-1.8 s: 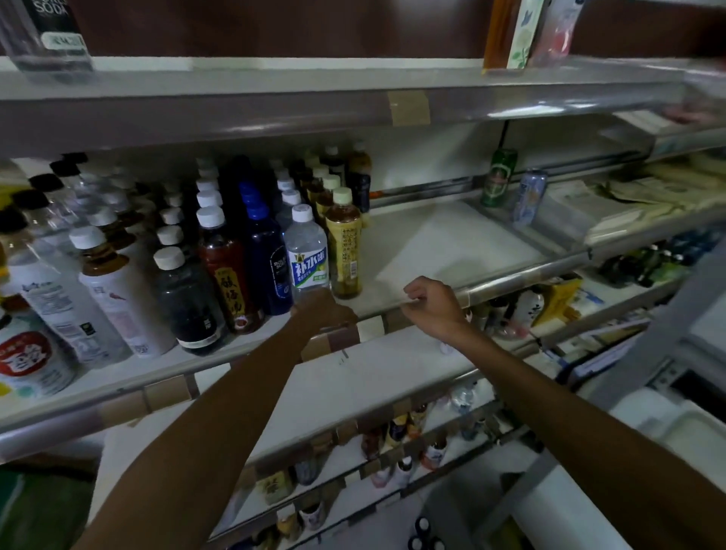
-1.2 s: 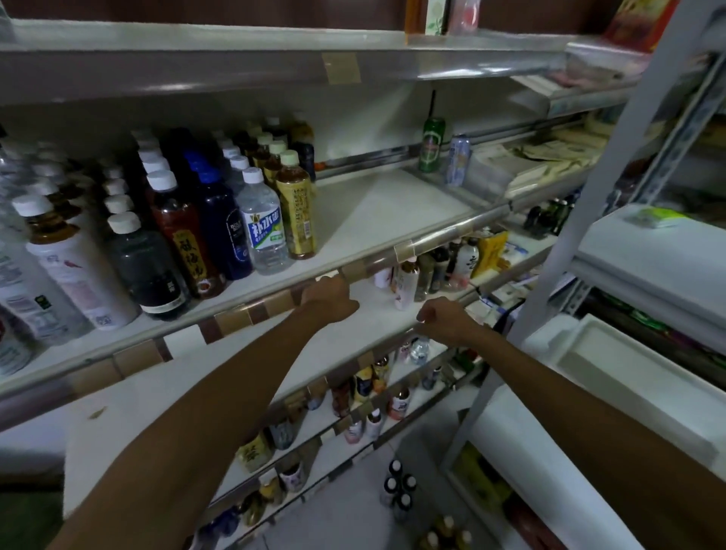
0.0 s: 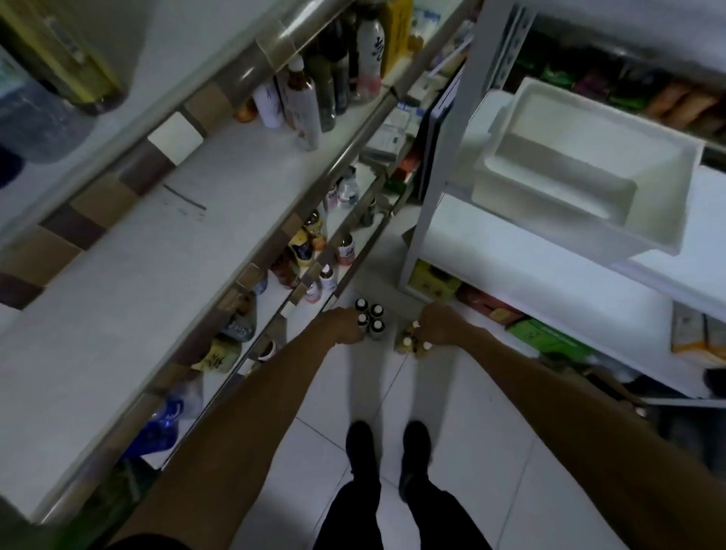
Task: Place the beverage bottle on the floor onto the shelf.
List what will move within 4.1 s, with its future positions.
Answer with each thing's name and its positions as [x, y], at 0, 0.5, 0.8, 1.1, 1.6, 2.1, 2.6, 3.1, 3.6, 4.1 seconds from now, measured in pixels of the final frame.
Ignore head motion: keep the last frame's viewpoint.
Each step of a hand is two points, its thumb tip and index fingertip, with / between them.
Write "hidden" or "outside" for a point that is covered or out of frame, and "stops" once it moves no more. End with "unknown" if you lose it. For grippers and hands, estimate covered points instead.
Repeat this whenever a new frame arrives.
dark oolong tea bottle with white cap: [362, 323] [362, 323] [362, 323] [362, 323] [362, 323] [361, 322] [349, 321] [336, 320] [335, 315] [339, 322]
left hand: [359, 335]/[348, 326] [344, 347]/[334, 342] [352, 358]/[347, 352] [357, 362]/[352, 358] [363, 342]/[354, 335] [368, 330]/[357, 317] [357, 324]/[346, 310] [335, 312]/[333, 303] [334, 305]/[337, 300] [346, 316]/[344, 311]
right hand: [415, 332]/[427, 338] [393, 348]/[403, 352] [392, 348]/[397, 339] [387, 357]/[390, 353] [375, 340]/[384, 333] [374, 335]/[376, 320] [373, 337]/[375, 320] [370, 338]/[374, 318] [364, 338]/[361, 327] [367, 307]/[357, 312]

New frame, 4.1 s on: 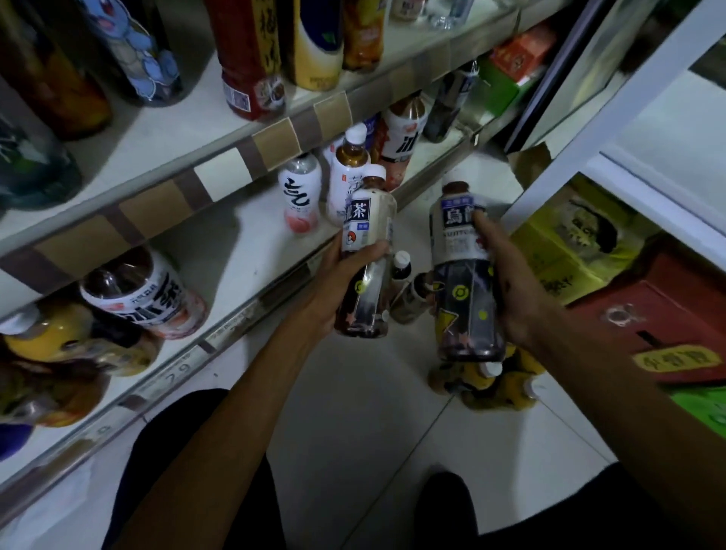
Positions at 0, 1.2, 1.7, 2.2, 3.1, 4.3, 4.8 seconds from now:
dark oolong tea bottle with white cap: [366, 255] [399, 325] hidden hidden hidden hidden hidden
dark oolong tea bottle with white cap: [465, 272] [477, 310] hidden hidden hidden hidden hidden
left hand: [386, 249]/[385, 234] [406, 343]/[379, 325] outside/[478, 542] unknown
right hand: [473, 219]/[431, 237] [405, 348]/[443, 320] outside/[640, 479] unknown

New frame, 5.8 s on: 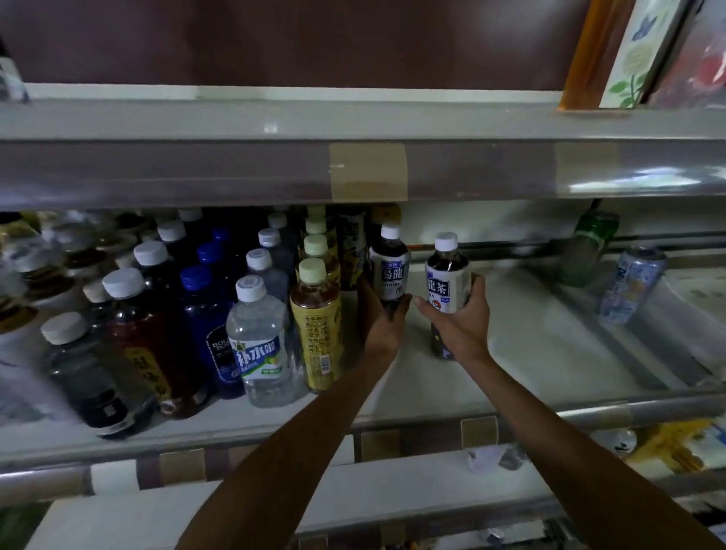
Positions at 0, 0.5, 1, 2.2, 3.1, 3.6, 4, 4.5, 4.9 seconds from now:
dark oolong tea bottle with white cap: [389, 278] [386, 277] [375, 266] [357, 258] [351, 220] stops
dark oolong tea bottle with white cap: [446, 295] [464, 300] [465, 300] [463, 300] [367, 277] [359, 275] stops
left hand: [410, 297]/[358, 270] [403, 313]/[358, 289] [380, 306]/[374, 306] [378, 301]/[359, 285] [410, 409]/[395, 374] [411, 406]/[400, 370] [409, 409]/[400, 373] [409, 412]/[397, 379] [395, 410]/[390, 384]
right hand: [416, 302]/[452, 285] [434, 312]/[466, 287] [436, 312]/[470, 287] [439, 335]/[465, 311] [355, 297]/[372, 281] [346, 293]/[367, 284] [343, 300]/[366, 280] [388, 334]/[411, 302] [406, 380]/[429, 344]

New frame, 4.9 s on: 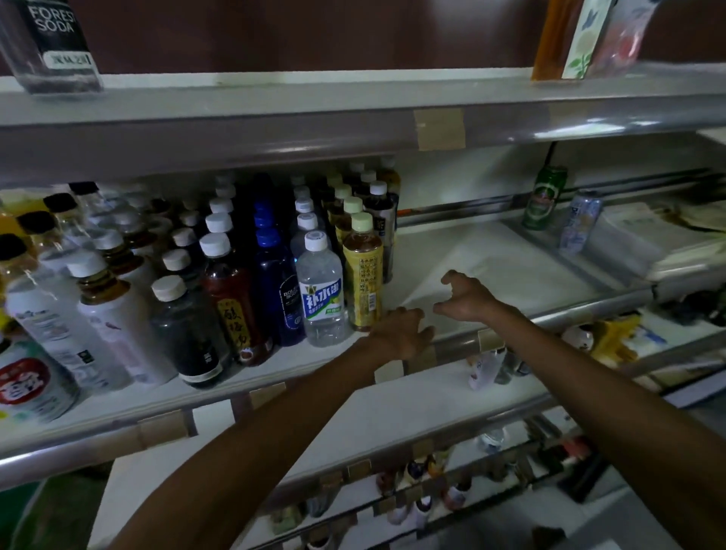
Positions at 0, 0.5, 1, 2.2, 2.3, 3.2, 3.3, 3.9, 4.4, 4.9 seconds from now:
left hand: [431, 327]/[419, 313] [458, 386]/[459, 348] [504, 519]/[499, 484] outside outside outside outside outside outside outside
right hand: [433, 307]/[443, 279] [482, 405]/[489, 364] [530, 537]/[545, 502] outside outside outside outside outside outside outside

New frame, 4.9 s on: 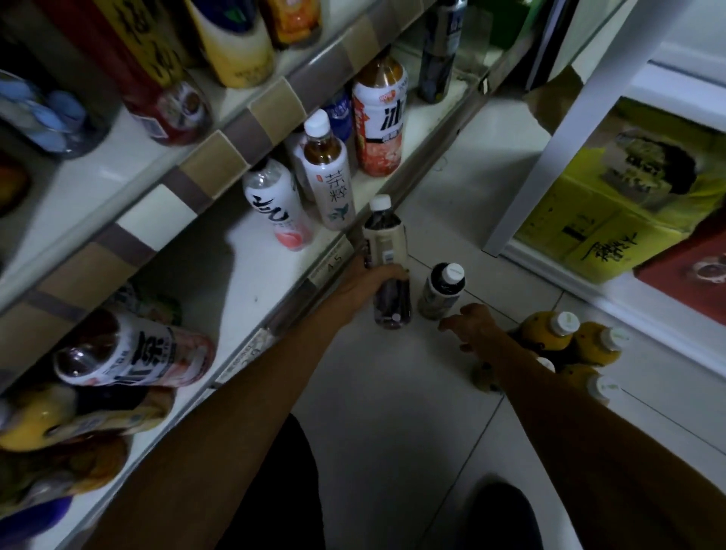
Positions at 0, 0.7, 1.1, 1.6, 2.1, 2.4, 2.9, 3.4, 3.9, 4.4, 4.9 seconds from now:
dark oolong tea bottle with white cap: [387, 263] [351, 267] [363, 274] [368, 260] [385, 254] [395, 263] [426, 263] [423, 365] hidden hidden hidden
dark oolong tea bottle with white cap and yellow graphic: [441, 290] [443, 291] [441, 295] [460, 257] [509, 245] [488, 246] [505, 263] [537, 338] hidden hidden hidden
left hand: [405, 275]/[396, 258] [386, 271]/[367, 254] [398, 284]/[376, 261] [411, 261]/[381, 242] [428, 254]/[399, 238] [428, 267]/[411, 253] [455, 272]/[430, 262] [467, 369]/[424, 344] unknown
right hand: [437, 325]/[463, 311] [415, 305]/[450, 284] [409, 308]/[443, 290] [441, 277]/[448, 265] [485, 264]/[489, 252] [457, 254]/[469, 253] [475, 281]/[486, 266] [490, 356]/[509, 332] outside unknown

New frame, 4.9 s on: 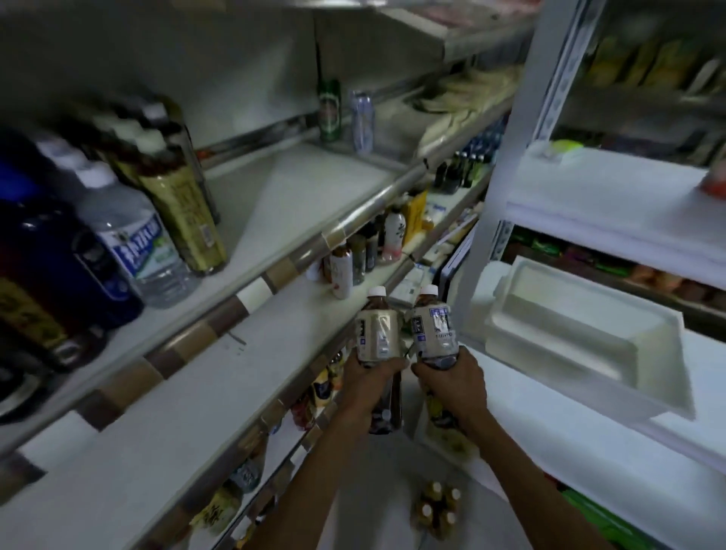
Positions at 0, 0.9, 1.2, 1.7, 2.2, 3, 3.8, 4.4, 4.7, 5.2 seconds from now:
dark oolong tea bottle with white cap: [379, 358] [370, 203] [354, 207] [294, 216] [254, 227] [207, 227] [225, 210] [245, 187] [242, 192] [229, 193]
dark oolong tea bottle with white cap and yellow graphic: [437, 355] [487, 174] [465, 172] [377, 175] [314, 173] [216, 176] [211, 161] [203, 138] stops
left hand: [409, 358]/[380, 340] [425, 198]/[391, 201] [395, 219]/[368, 204] [335, 225]/[307, 210] [294, 231]/[252, 215] [248, 229]/[194, 219] [264, 214]/[213, 208] [286, 195]/[233, 193] [272, 202]/[222, 191] [251, 239]/[247, 248]
right hand: [415, 367]/[434, 356] [424, 201]/[447, 182] [409, 211]/[424, 185] [342, 212]/[364, 182] [290, 211]/[303, 185] [197, 211]/[211, 197] [232, 219]/[234, 200] [267, 224]/[256, 203] [250, 216]/[250, 203] [238, 235]/[240, 206]

